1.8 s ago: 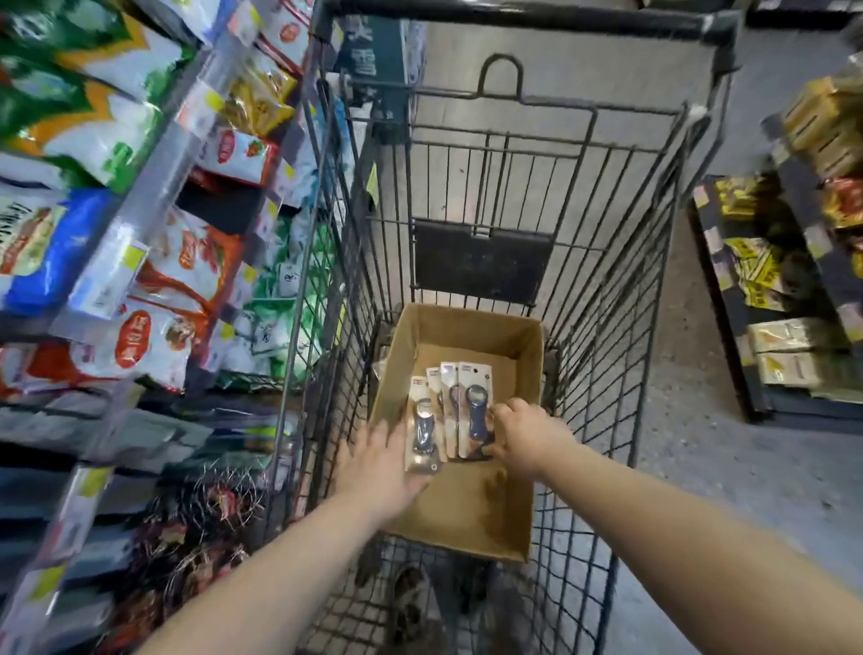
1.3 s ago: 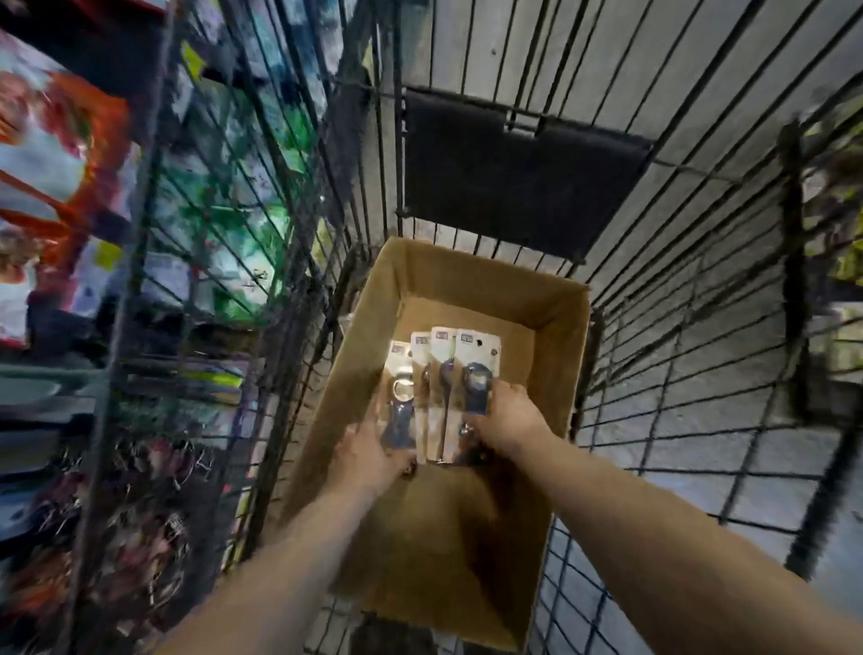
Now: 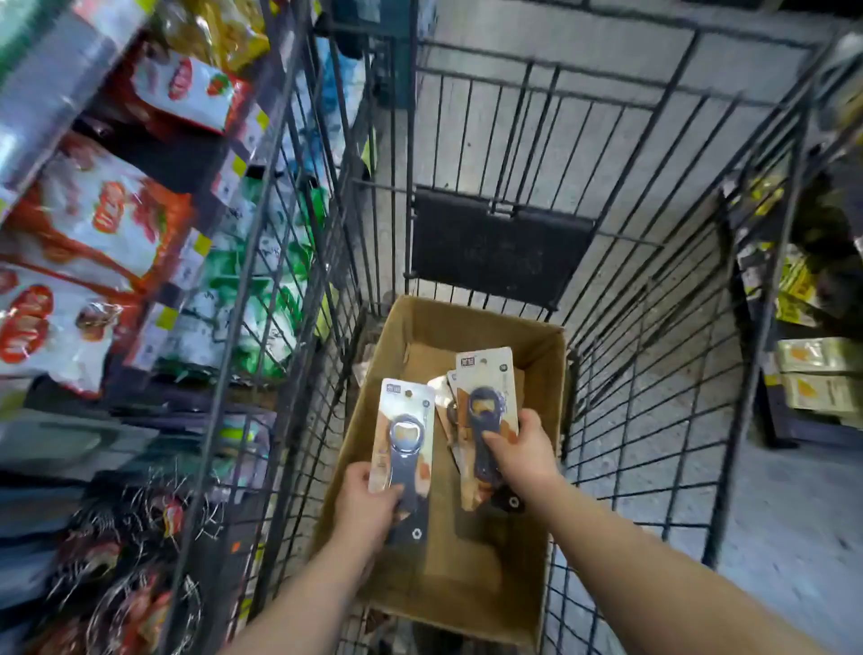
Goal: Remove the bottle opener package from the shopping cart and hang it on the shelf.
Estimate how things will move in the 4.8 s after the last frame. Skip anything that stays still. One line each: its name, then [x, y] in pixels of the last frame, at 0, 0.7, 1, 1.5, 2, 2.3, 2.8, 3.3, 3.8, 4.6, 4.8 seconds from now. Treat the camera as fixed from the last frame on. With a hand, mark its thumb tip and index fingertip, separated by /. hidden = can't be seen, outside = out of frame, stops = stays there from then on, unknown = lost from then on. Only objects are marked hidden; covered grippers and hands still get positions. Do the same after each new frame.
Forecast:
blue bottle opener package: [403, 459] [194, 585] hidden hidden hidden hidden hidden hidden hidden hidden hidden
blue bottle opener package: [488, 429] [468, 571] hidden hidden hidden hidden hidden hidden hidden hidden hidden
left hand: [401, 487]/[388, 472] outside/[140, 619] unknown
right hand: [484, 424]/[502, 411] [469, 579]/[509, 506] unknown

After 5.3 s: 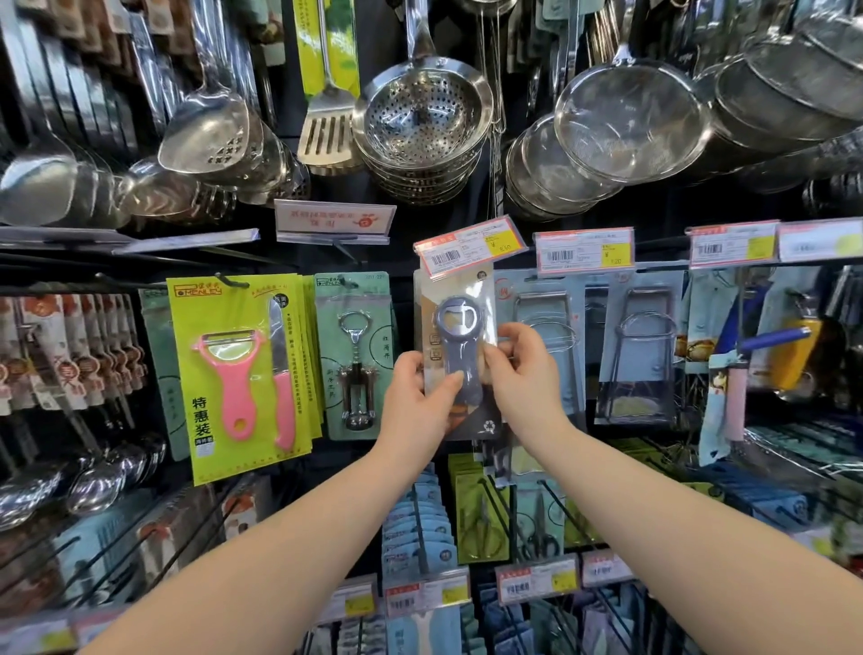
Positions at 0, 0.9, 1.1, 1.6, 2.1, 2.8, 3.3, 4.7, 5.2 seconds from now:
blue bottle opener package: [458, 352] [444, 345] [437, 332] stops
left hand: [458, 371]/[445, 362] [441, 363]/[420, 347] [442, 387]/[399, 343] [531, 576]/[517, 472] outside unknown
right hand: [486, 341]/[489, 328] [469, 344]/[475, 330] [480, 368]/[491, 344] [594, 572]/[617, 505] outside unknown

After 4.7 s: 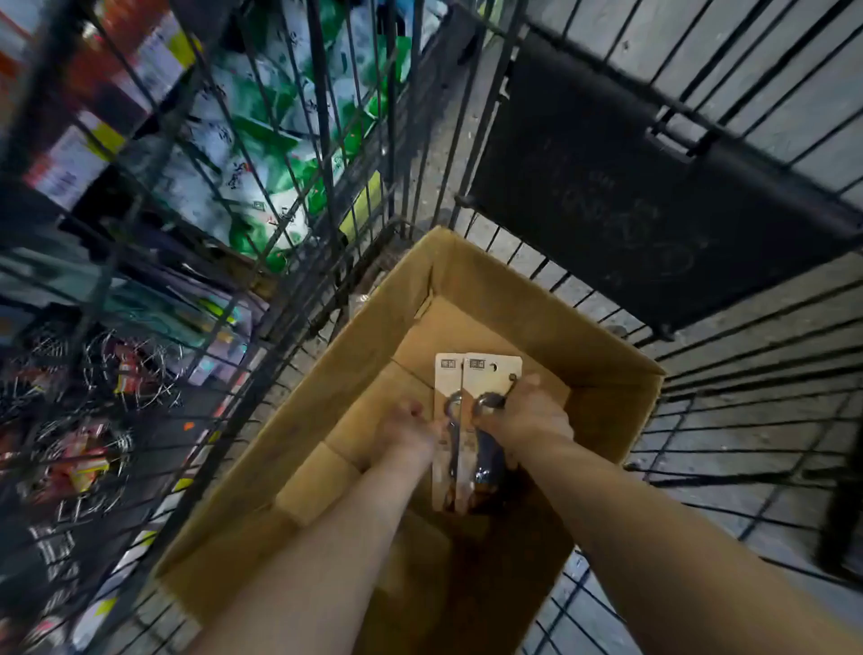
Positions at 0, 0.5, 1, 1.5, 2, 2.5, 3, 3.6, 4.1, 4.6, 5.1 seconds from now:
blue bottle opener package: [448, 432] [438, 430] [296, 520] hidden hidden hidden hidden hidden hidden hidden hidden
blue bottle opener package: [488, 434] [480, 429] [419, 510] hidden hidden hidden hidden hidden hidden hidden hidden
left hand: [443, 413]/[422, 405] [435, 414]/[435, 416] [243, 475]/[273, 479] unknown
right hand: [483, 408]/[521, 387] [464, 419]/[502, 396] [376, 461]/[417, 396] unknown

